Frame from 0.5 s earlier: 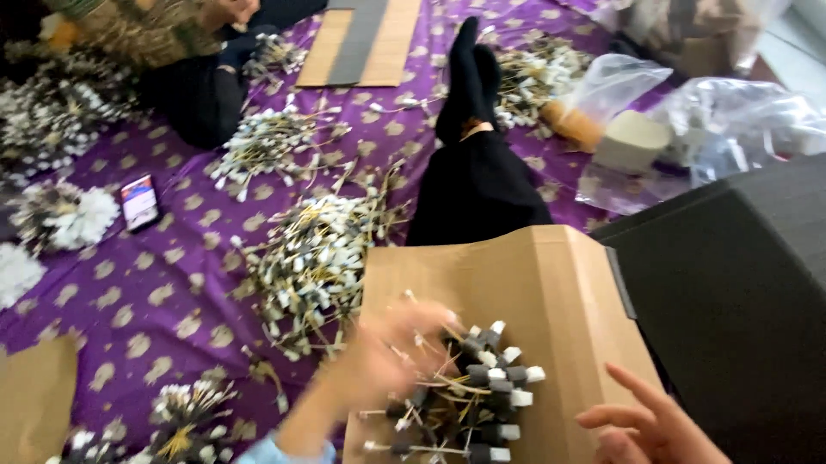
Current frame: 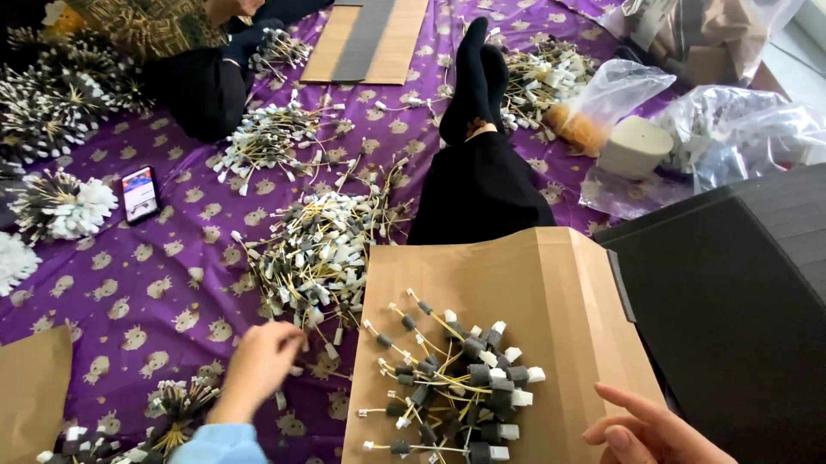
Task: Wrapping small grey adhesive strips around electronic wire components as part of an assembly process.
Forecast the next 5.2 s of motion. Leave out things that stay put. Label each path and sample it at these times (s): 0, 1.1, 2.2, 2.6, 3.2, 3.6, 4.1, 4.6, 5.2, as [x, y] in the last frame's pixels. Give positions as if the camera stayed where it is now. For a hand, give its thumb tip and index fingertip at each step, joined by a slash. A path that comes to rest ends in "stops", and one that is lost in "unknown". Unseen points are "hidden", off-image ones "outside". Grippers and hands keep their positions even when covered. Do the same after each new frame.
grey adhesive foam strip: [621, 286] [621, 286] [621, 286] [615, 221] [603, 81] [642, 428] [596, 402] [596, 439] [589, 441]
yellow wire with white connectors: hidden hidden [565, 410] [567, 410] [570, 409] [577, 407] [589, 404] [617, 383] [612, 387]
left hand: [303, 341]/[304, 337] [641, 353]/[628, 328] [685, 212]/[675, 212] [648, 323]/[645, 298] [609, 82]/[609, 86] [676, 446]/[676, 447] [662, 378]/[662, 378] [660, 421]/[644, 432] [655, 425]/[637, 436]
right hand: [616, 434]/[603, 392] [589, 434]/[577, 425] [576, 425]/[567, 409] [579, 428]/[569, 411] [583, 419]/[570, 402] [603, 425]/[596, 361] [643, 419]/[645, 409] [690, 412]/[677, 415] [674, 416]/[666, 420]

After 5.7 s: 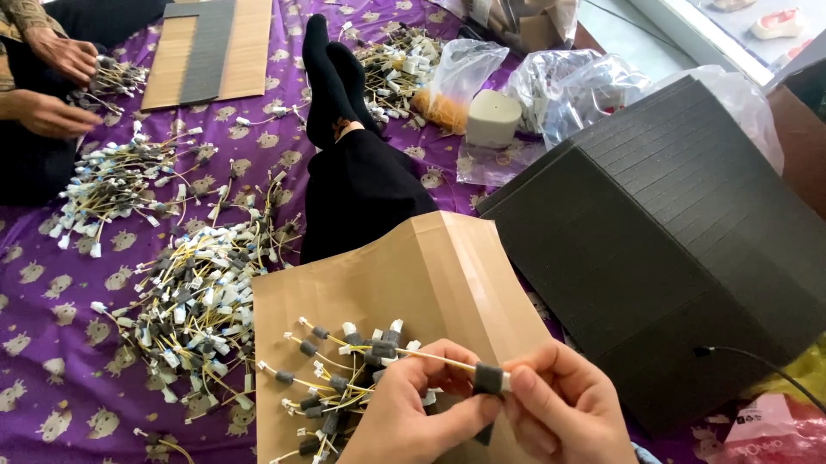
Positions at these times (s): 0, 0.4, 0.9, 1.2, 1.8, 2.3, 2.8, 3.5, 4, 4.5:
grey adhesive foam strip: [488, 389] [504, 370] [482, 368] [482, 359] [491, 386] [490, 396] [486, 401] [493, 418] [485, 414] [460, 412]
yellow wire with white connectors: [452, 362] [464, 359] [452, 417] [456, 390] [470, 400] [468, 412] [467, 414] [471, 422] [468, 420] [426, 426]
left hand: [493, 405]/[485, 384] [464, 405]/[442, 418] [473, 365]/[460, 395] [481, 383]/[484, 376] [501, 423]/[500, 393] [496, 436]/[501, 395] [482, 433]/[495, 402] [497, 448]/[504, 398] [475, 434]/[484, 401] outside/[395, 458]
right hand: [519, 378]/[512, 383] [526, 381]/[523, 376] [502, 427]/[503, 410] [512, 399]/[508, 391] [529, 391]/[521, 384] [522, 411]/[517, 385] [516, 422]/[509, 397] [515, 420]/[513, 403] [503, 411]/[490, 391] [473, 402]/[460, 410]

